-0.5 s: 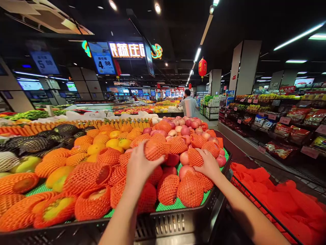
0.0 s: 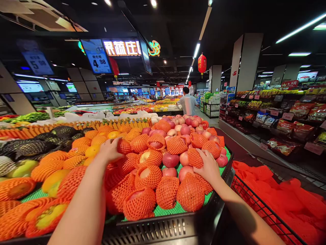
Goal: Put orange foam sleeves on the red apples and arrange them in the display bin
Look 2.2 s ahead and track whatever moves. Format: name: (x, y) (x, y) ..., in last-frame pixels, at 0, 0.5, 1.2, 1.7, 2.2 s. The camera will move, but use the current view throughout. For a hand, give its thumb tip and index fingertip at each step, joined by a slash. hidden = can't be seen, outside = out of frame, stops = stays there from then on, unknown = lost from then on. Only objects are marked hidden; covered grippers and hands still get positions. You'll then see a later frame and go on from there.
apple in orange foam sleeve: (194, 158) (197, 156) (212, 158) (206, 173) (198, 153)
red apple: (170, 174) (170, 174) (169, 173) (168, 173) (174, 160)
left hand: (124, 148)/(121, 137) (127, 141)/(115, 137) (195, 175)/(187, 172) (193, 173)/(182, 163) (181, 159)/(167, 156)
right hand: (196, 166)/(196, 148) (196, 163)/(200, 147) (207, 164)/(218, 151) (204, 179)/(212, 166) (191, 161)/(199, 145)

